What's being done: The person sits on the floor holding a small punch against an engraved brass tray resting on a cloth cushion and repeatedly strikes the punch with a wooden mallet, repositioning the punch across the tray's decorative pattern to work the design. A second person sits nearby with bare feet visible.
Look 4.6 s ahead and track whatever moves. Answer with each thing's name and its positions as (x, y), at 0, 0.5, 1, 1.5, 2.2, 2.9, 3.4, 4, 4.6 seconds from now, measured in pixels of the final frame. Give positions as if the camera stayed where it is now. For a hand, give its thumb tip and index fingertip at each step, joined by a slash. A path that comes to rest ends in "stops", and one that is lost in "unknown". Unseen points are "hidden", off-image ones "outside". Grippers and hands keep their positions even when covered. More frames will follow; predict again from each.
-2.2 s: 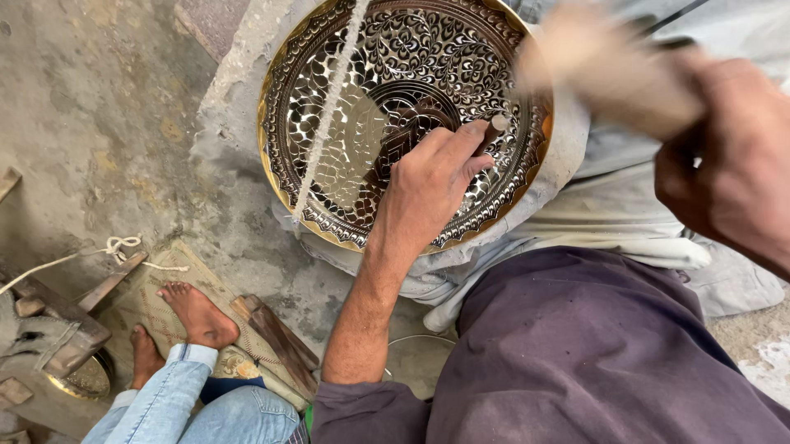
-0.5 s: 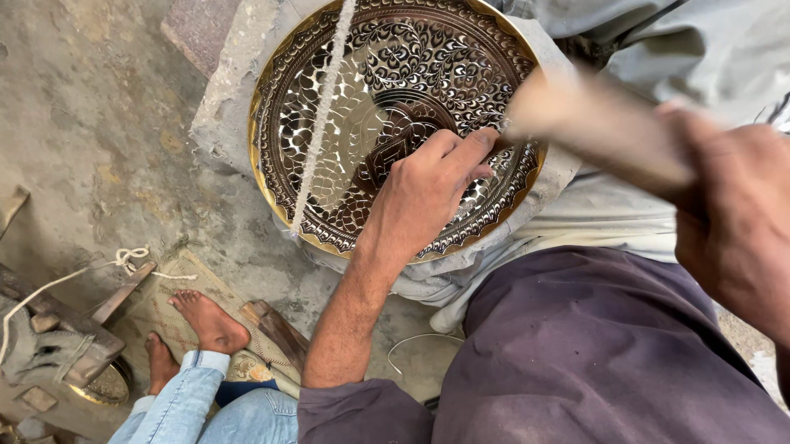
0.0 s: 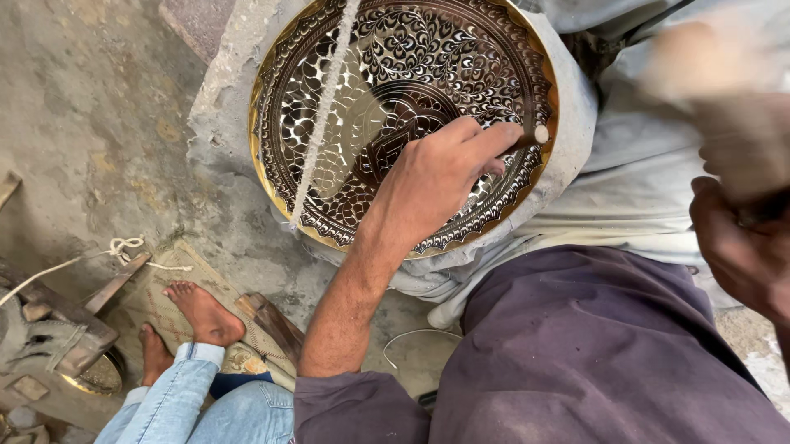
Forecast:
wooden mallet: (728, 117) (666, 75) (586, 69) (708, 55) (585, 120) (714, 75) (662, 98) (678, 84) (548, 90)
small metal punch: (531, 137) (473, 136) (468, 135) (470, 138) (481, 138) (492, 137) (506, 132) (507, 138) (442, 169)
left hand: (488, 150)/(514, 131) (486, 160)/(475, 123) (483, 158)/(469, 131) (483, 161)/(469, 134) (482, 165)/(474, 127) (491, 165)/(487, 124) (503, 165)/(498, 123) (495, 162)/(494, 133) (474, 169)/(457, 165)
right hand: (691, 184)/(699, 141) (745, 113)/(724, 53) (716, 70)/(677, 9) (700, 98)/(658, 36) (710, 102)/(656, 39) (734, 108)/(675, 49) (709, 148)/(655, 113) (730, 112)/(677, 69) (685, 68)/(600, 23)

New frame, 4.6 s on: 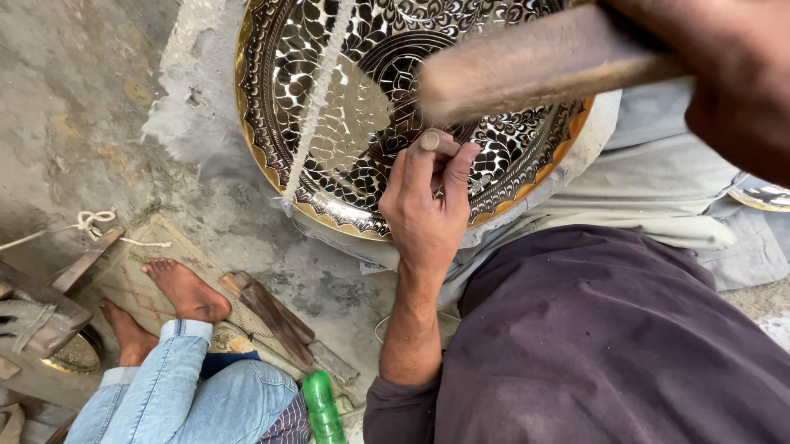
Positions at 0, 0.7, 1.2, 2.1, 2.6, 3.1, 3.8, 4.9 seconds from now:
wooden mallet: (555, 62) (510, 70) (529, 95) (530, 84) (566, 88) (639, 14) (600, 32) (479, 71)
small metal punch: (438, 144) (443, 149) hidden hidden hidden (485, 116) (445, 151) (452, 151)
left hand: (472, 145)/(455, 141) (466, 152)/(449, 141) (464, 151)/(449, 146) (471, 148)/(452, 137) (478, 148)/(460, 135) (500, 131)/(480, 100) (479, 146)/(463, 147) (483, 151)/(466, 145)
right hand: (700, 43)/outside (608, 10)/(608, 14) (644, 67)/(598, 13) (661, 90)/(595, 21) (677, 101)/(614, 26) (699, 93)/(633, 15) (706, 69)/outside (660, 55)/(558, 2)

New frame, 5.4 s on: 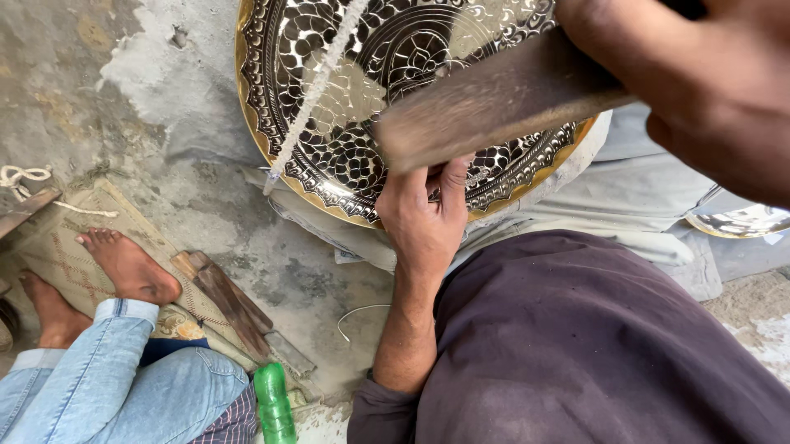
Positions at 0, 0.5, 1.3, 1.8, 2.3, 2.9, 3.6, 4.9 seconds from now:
wooden mallet: (518, 96) (499, 86) (555, 84) (606, 35) (615, 31) (750, 84) (717, 50) (735, 69)
small metal punch: (433, 171) (432, 154) (443, 151) (451, 129) (453, 123) (311, 212) (281, 106) (474, 147)
engraved brass tray: (423, 62) (423, 62) (423, 62) (423, 62) (423, 62) (423, 62) (409, 2) (397, 83)
left hand: (465, 155)/(450, 145) (465, 154)/(449, 146) (474, 150)/(456, 134) (474, 144)/(457, 116) (477, 140)/(456, 114) (349, 206)/(328, 198) (314, 94)/(286, 78) (488, 172)/(482, 125)
right hand: (654, 72)/(561, 4) (646, 70)/(581, 16) (639, 53)/(597, 56) (646, 56)/(623, 41) (653, 85)/(652, 61) (686, 94)/(707, 73) (648, 82)/(671, 50) (682, 176)/(709, 114)

